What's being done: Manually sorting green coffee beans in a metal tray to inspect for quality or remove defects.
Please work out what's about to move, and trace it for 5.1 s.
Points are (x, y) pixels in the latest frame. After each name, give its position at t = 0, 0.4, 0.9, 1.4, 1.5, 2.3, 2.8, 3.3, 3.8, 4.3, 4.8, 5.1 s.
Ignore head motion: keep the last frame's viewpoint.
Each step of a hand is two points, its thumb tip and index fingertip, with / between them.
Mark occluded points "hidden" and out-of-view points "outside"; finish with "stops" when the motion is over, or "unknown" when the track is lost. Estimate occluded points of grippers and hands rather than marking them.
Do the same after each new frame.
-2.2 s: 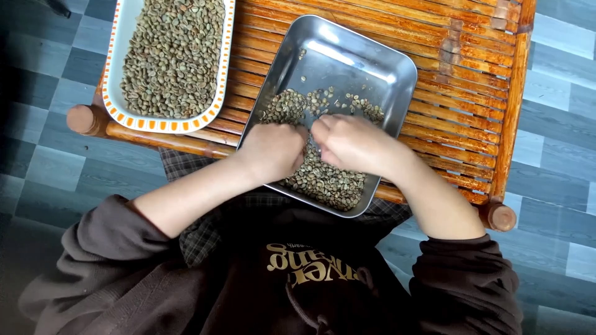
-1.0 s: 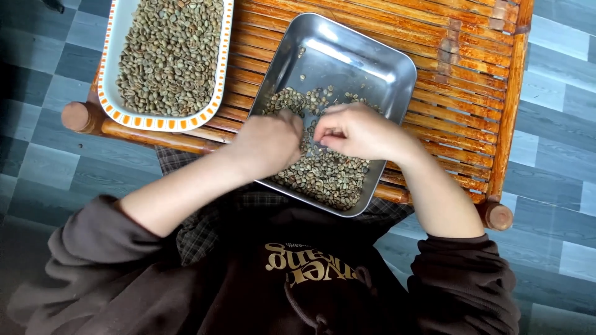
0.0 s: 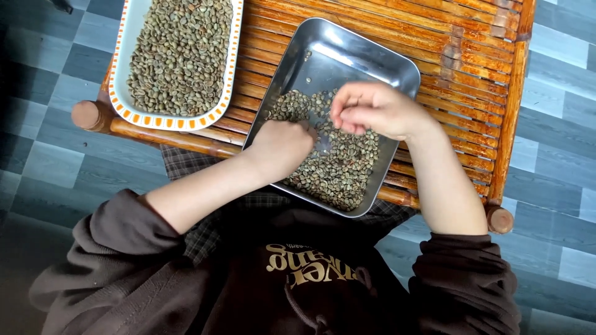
small handful of green coffee beans: hidden hidden hidden hidden hidden (290, 129) (304, 135) (185, 64) hidden hidden hidden hidden
left hand: (300, 139)/(303, 141) (307, 140)/(308, 145) (302, 138)/(301, 140) (293, 131)/(300, 138) (284, 121)/(290, 128) (288, 105)/(310, 112) (302, 106)/(320, 119) (201, 52)/(203, 53) (278, 148)/(285, 139) (281, 150)/(284, 145) (328, 162)/(343, 152) (310, 150)/(319, 144)
right hand: (346, 113)/(339, 115) (327, 151)/(327, 149) (325, 149)/(324, 147) (322, 150)/(324, 152) (321, 150)/(326, 147) (333, 142)/(330, 141) (338, 118)/(324, 126) (338, 174)/(321, 180) (313, 140)/(309, 140) (332, 148)/(323, 151) (377, 134)/(371, 135) (358, 150)/(351, 150)

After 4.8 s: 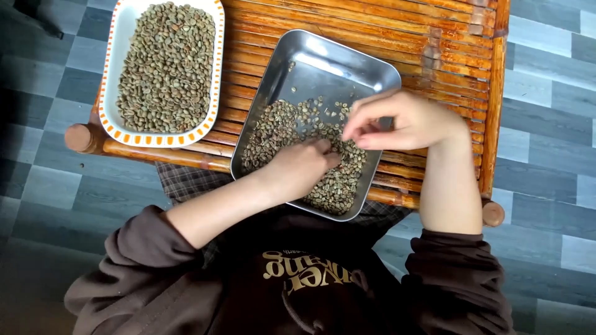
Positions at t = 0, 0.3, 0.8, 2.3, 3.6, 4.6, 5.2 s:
left hand: (316, 170)/(330, 160) (298, 160)/(307, 154) (314, 178)/(319, 172) (304, 139)/(302, 130) (308, 135)/(310, 133) (243, 111)/(235, 103) (264, 126)/(267, 116)
right hand: (357, 141)/(352, 142) (343, 157)/(336, 157) (330, 174)/(336, 168) (355, 133)/(352, 130) (314, 129)/(314, 107) (285, 161)/(262, 150) (330, 139)/(324, 139)

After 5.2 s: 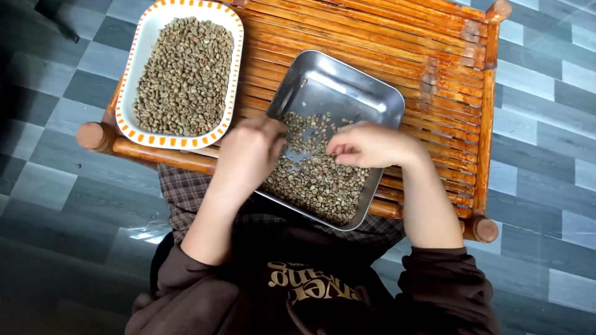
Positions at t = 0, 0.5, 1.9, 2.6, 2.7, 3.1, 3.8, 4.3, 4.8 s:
left hand: (278, 141)/(281, 133) (295, 150)/(299, 147) (332, 189)/(340, 178) (309, 153)/(313, 146) (322, 153)/(330, 151) (329, 156)/(333, 152) (299, 137)/(304, 146) (272, 134)/(285, 131) (305, 160)/(307, 162)
right hand: (339, 157)/(333, 157) (334, 148)/(332, 149) (348, 154)/(345, 152) (340, 157)/(335, 154) (348, 143)/(342, 140) (358, 122)/(349, 126) (336, 142)/(331, 142) (314, 169)/(306, 164) (329, 145)/(326, 145)

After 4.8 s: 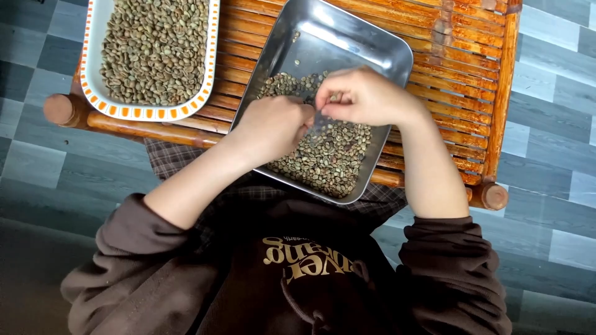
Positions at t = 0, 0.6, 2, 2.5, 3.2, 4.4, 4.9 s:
small handful of green coffee beans: hidden hidden hidden (274, 125) (279, 107) hidden hidden
left hand: (300, 127)/(302, 130) (305, 114)/(311, 117) (296, 127)/(299, 130) (278, 106)/(281, 108) (262, 81)/(294, 88) (166, 10)/(186, 3) (261, 105)/(268, 92)
right hand: (327, 109)/(323, 109) (335, 105)/(334, 102) (333, 106)/(331, 107) (325, 108)/(323, 109) (323, 113)/(321, 108) (306, 129)/(267, 120) (347, 107)/(328, 106)

